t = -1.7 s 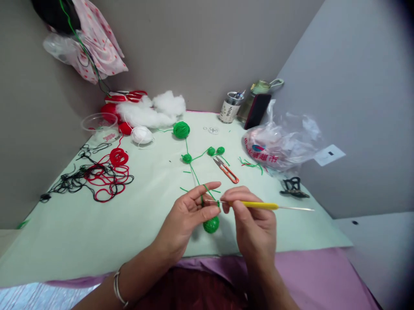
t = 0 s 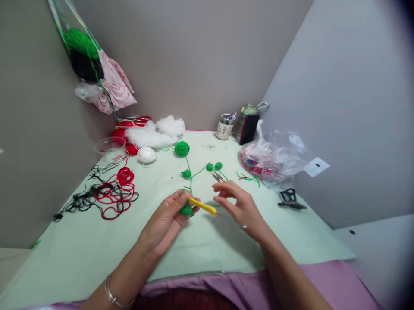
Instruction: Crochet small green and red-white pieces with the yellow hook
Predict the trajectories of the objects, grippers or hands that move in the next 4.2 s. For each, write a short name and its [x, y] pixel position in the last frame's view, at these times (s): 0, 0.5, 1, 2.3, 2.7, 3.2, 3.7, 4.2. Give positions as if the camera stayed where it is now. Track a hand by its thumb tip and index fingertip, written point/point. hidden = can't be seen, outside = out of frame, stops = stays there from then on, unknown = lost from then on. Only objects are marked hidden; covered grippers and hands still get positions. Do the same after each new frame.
yellow crochet hook: [203, 206] [143, 242] [147, 251] [227, 184] [222, 178] [225, 188] [228, 199] [212, 169]
green crocheted ball piece: [186, 209] [159, 218] [162, 221] [194, 196] [190, 194] [185, 203] [186, 211] [180, 189]
orange thread snips: [219, 178] [219, 181] [191, 207] [211, 204] stops
left hand: [192, 193]/[190, 200] [151, 197]/[152, 211] [165, 199]/[157, 215] [202, 189]/[205, 184] [200, 181]/[201, 177] [198, 188]/[193, 174] [201, 194]/[199, 182] [195, 184]/[198, 180]
right hand: [213, 197]/[211, 191] [230, 184]/[225, 190] [189, 210]/[195, 213] [208, 179]/[198, 173] [207, 175]/[199, 175] [210, 185]/[201, 186] [207, 188]/[200, 188] [202, 176]/[196, 183]

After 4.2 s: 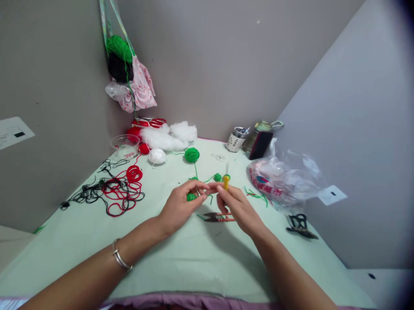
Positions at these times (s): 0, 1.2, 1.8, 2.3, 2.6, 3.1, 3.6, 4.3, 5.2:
yellow crochet hook: [226, 181] [238, 182] [230, 196] [230, 190] [230, 189] [230, 188] [237, 188] [237, 188] [233, 163]
green crocheted ball piece: [191, 197] [203, 196] [204, 201] [200, 197] [199, 193] [196, 196] [202, 206] [197, 199] [213, 171]
left hand: [207, 194]/[210, 190] [206, 193]/[207, 191] [211, 202]/[210, 209] [203, 203]/[205, 207] [204, 196]/[200, 211] [199, 194]/[203, 199] [208, 196]/[209, 203] [205, 207]/[201, 200] [181, 179]/[184, 176]
right hand: [216, 186]/[207, 193] [225, 182]/[219, 190] [212, 197]/[205, 211] [216, 191]/[209, 205] [212, 193]/[214, 222] [214, 188]/[211, 201] [221, 188]/[216, 196] [224, 192]/[217, 197] [221, 168]/[223, 164]

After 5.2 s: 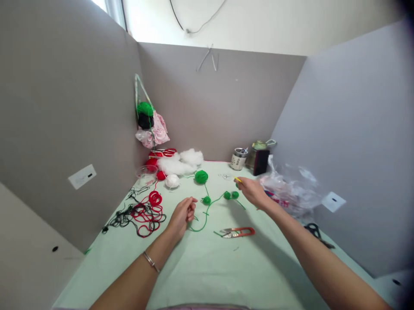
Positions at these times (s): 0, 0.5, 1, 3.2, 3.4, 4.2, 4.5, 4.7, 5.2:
yellow crochet hook: [238, 181] [204, 200] [223, 191] [231, 184] [234, 193] [236, 201] [227, 208] [226, 207] [228, 210]
green crocheted ball piece: [222, 188] [226, 179] stops
small green crocheted piece: [206, 201] [205, 196] hidden hidden [234, 187] stops
loose red yarn: [149, 214] [149, 214] [149, 214] [191, 201] [213, 206] [208, 200] [208, 207] stops
right hand: [229, 186]/[230, 182] [204, 202]/[204, 194] [223, 191]/[223, 192] [220, 186]/[222, 191] [221, 196]/[223, 201] [221, 197]/[222, 206] [215, 204]/[215, 211] [212, 204]/[213, 209] [220, 205]/[214, 203]

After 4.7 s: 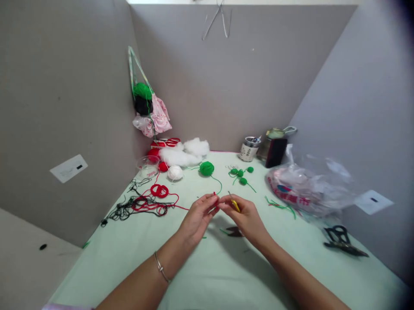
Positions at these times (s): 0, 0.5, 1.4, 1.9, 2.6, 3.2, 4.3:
yellow crochet hook: [235, 206] [237, 209] [238, 201] [241, 199] [243, 200] [246, 193] [275, 289]
loose red yarn: [214, 202] [216, 203] [215, 197] [221, 199] [222, 201] [221, 205] [226, 232]
left hand: [219, 196]/[215, 197] [218, 196]/[215, 197] [229, 206]/[222, 208] [228, 202]/[222, 205] [228, 207]/[224, 206] [230, 206]/[225, 208] [237, 237]/[232, 245]
right hand: [219, 202]/[219, 207] [227, 203]/[220, 200] [220, 207]/[223, 213] [223, 202]/[225, 207] [221, 202]/[224, 204] [234, 190]/[229, 200] [244, 258]/[236, 251]

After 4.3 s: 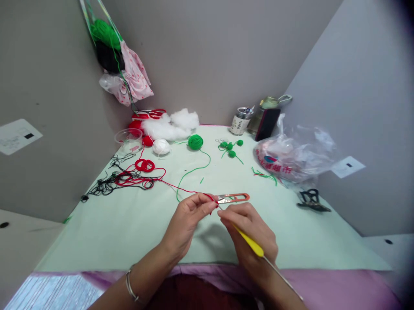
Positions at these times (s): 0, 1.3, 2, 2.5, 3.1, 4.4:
yellow crochet hook: [251, 243] [257, 214] [267, 208] [286, 223] [285, 234] [264, 226]
loose red yarn: [211, 200] [220, 215] [230, 218] [240, 236] [225, 209] [219, 210]
left hand: [219, 202]/[214, 209] [226, 215]/[219, 222] [168, 193]/[201, 223] [240, 206]/[247, 230] [235, 215]/[233, 194] [231, 211]/[229, 197]
right hand: [226, 219]/[217, 215] [239, 211]/[227, 211] [254, 206]/[243, 211] [269, 226]/[256, 231] [255, 224]/[243, 222] [237, 216]/[229, 214]

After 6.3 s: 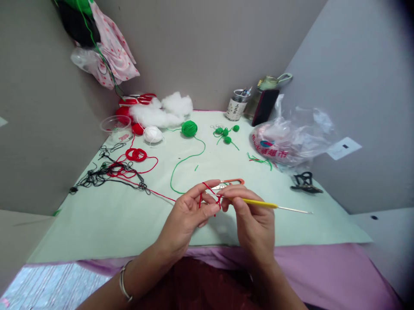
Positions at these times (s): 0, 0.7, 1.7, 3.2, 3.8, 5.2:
yellow crochet hook: [259, 203] [242, 238] [265, 220] [272, 204] [265, 202] [272, 212]
left hand: [227, 204]/[222, 182] [220, 195]/[214, 176] [220, 199]/[217, 177] [217, 194]/[216, 182] [223, 198]/[222, 188] [219, 196]/[216, 199]
right hand: [232, 197]/[223, 197] [221, 208]/[212, 201] [231, 208]/[221, 202] [246, 196]/[234, 195] [243, 196]/[233, 197] [242, 202]/[234, 203]

